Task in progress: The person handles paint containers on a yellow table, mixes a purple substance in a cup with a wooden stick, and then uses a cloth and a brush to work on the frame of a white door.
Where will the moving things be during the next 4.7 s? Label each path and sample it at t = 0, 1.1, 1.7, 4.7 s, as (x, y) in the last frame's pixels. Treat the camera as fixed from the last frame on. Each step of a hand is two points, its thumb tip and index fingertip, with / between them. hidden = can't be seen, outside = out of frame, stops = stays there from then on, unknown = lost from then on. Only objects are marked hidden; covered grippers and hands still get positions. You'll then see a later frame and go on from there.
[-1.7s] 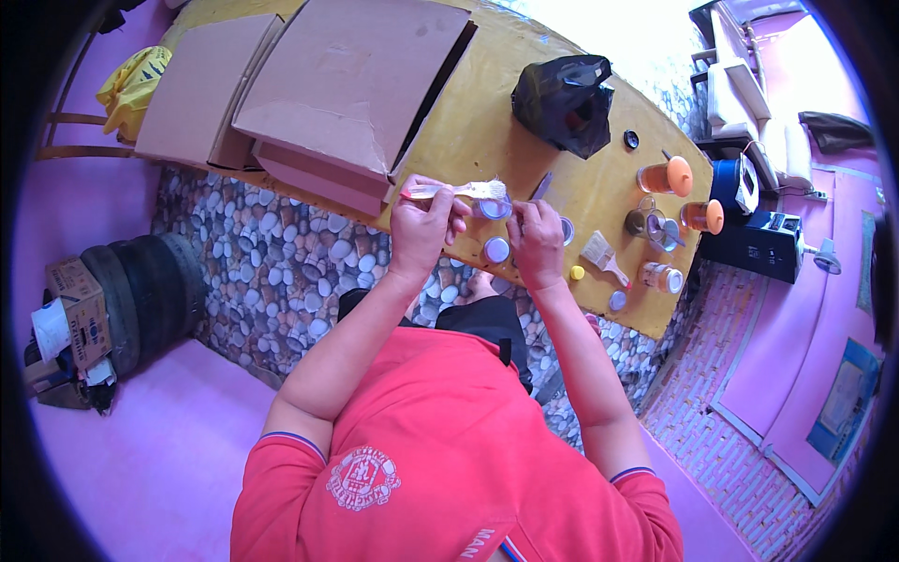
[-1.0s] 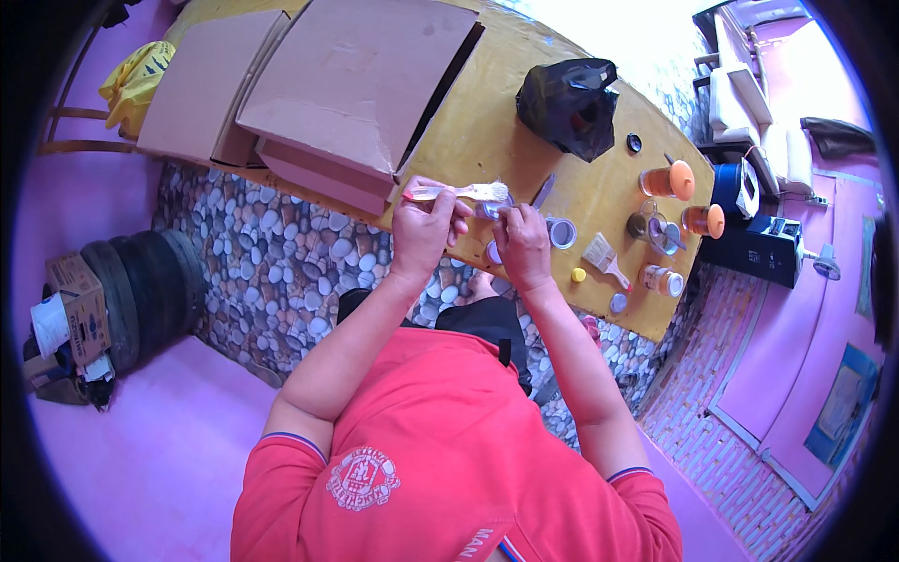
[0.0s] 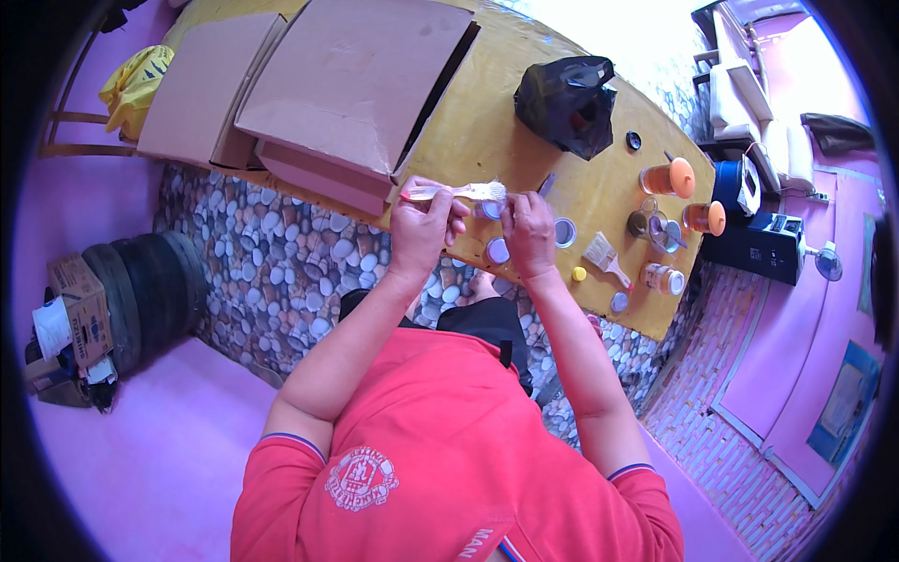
right hand: (506, 208)/(512, 205) (512, 212)/(518, 208) (499, 219)/(503, 211) (527, 224)/(532, 214)

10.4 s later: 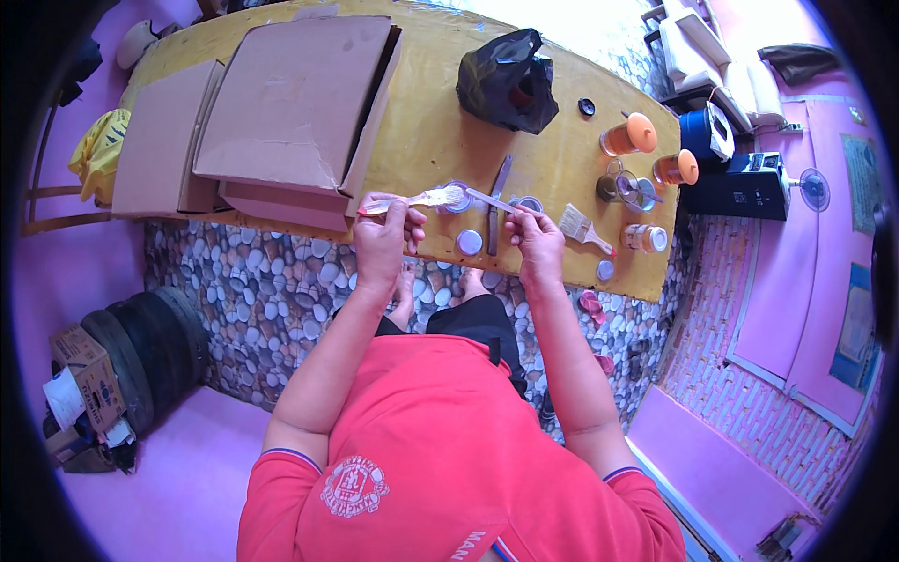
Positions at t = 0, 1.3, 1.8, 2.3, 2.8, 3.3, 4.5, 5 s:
wooden stirring stick: (492, 201) (542, 216) (530, 215) hidden hidden hidden hidden hidden
small open metal paint can: (525, 209) (525, 209) (525, 209) (516, 209) (487, 205) (473, 200) (460, 201) (460, 202)
right hand: (522, 211)/(518, 207) (549, 221)/(552, 215) (513, 229)/(551, 194) (509, 222)/(535, 188) (494, 226)/(506, 178) (495, 218)/(492, 174) (489, 209)/(481, 181) (489, 208)/(482, 186)

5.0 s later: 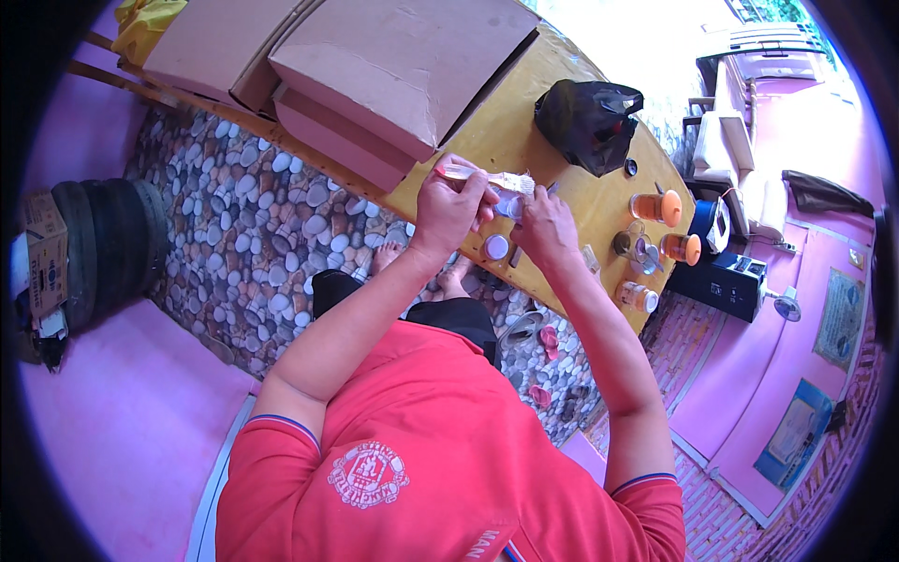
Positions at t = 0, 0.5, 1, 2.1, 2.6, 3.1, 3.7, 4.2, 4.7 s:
paintbrush with red-tipped handle and white-coated bristles: (487, 178) (487, 178) hidden hidden (488, 179) (483, 184) (483, 189) (482, 192) (518, 235)
small open metal paint can: (521, 208) (521, 208) (521, 208) (520, 209) (550, 218) (560, 238) (551, 252) stops
right hand: (529, 222)/(530, 200) (528, 225)/(532, 199) (529, 225)/(529, 205) (524, 225)/(526, 201) (540, 235)/(562, 204) (548, 246)/(577, 230) (543, 267)/(563, 240) (543, 268)/(574, 236) (504, 279)/(542, 244)

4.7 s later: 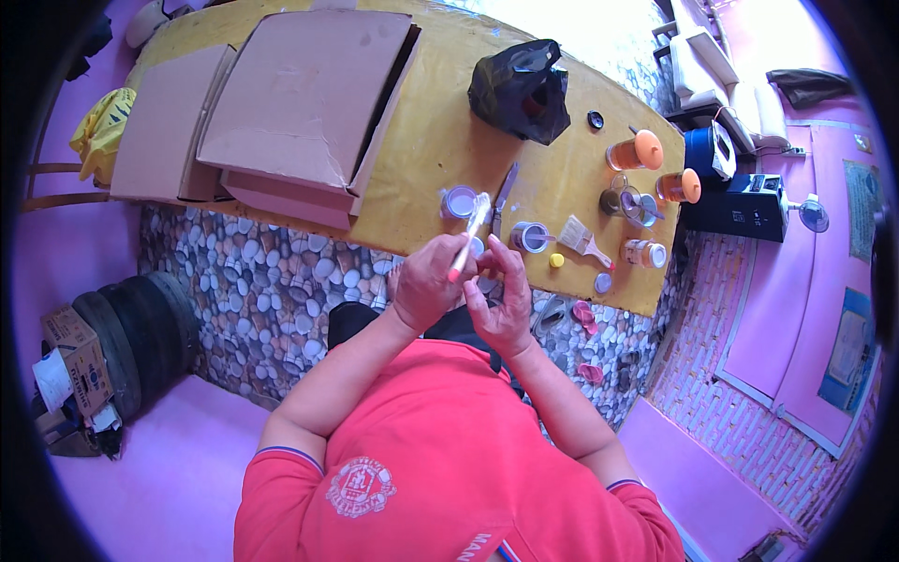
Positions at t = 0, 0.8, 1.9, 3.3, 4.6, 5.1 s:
paintbrush with red-tipped handle and white-coated bristles: (469, 236) (525, 256) (499, 264) (507, 262) (514, 267) (523, 268)
left hand: (471, 251)/(463, 235) (490, 274)/(491, 253) (463, 269)/(447, 259) (466, 265)/(444, 260) (464, 263)/(444, 260) (471, 273)/(455, 241)
right hand: (468, 285)/(493, 239) (525, 278)/(533, 264) (502, 284)/(509, 270) (516, 277)/(520, 267) (525, 279)/(527, 270) (541, 278)/(539, 271)

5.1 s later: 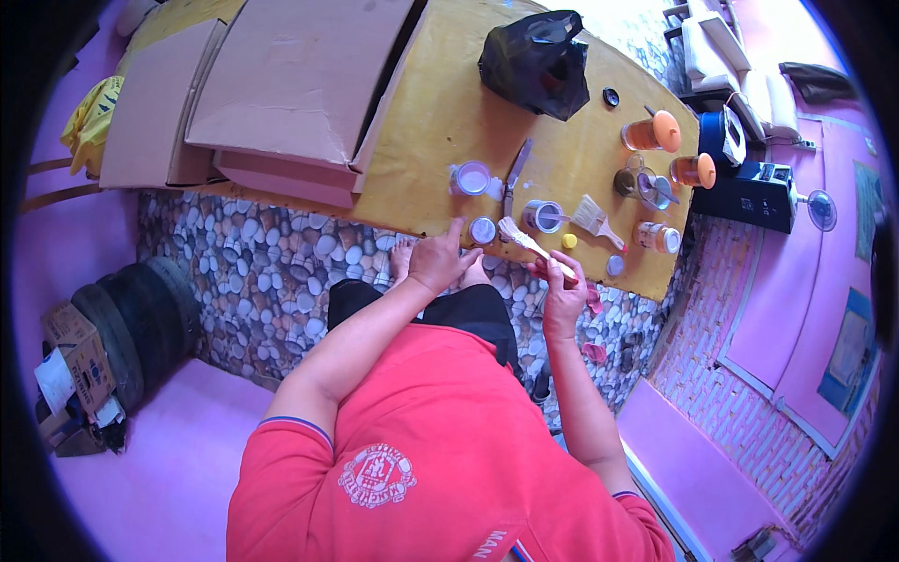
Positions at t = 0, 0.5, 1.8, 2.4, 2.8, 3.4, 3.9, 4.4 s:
paintbrush with red-tipped handle and white-coated bristles: (535, 249) (508, 249) (512, 249) (534, 259) (544, 257) (553, 261) (509, 233) (478, 218)
left hand: (479, 253)/(463, 219) (484, 248)/(471, 214) (482, 249)/(458, 209) (481, 252)/(458, 211) (458, 218)/(431, 171) (475, 204)/(461, 158) (513, 276)/(511, 262) (480, 247)/(475, 246)
right hand: (554, 261)/(551, 252) (518, 267)/(523, 258) (524, 262)/(528, 254) (548, 266)/(545, 262) (577, 270)/(565, 267) (584, 280)/(574, 273) (527, 269)/(525, 254) (553, 236)/(562, 235)

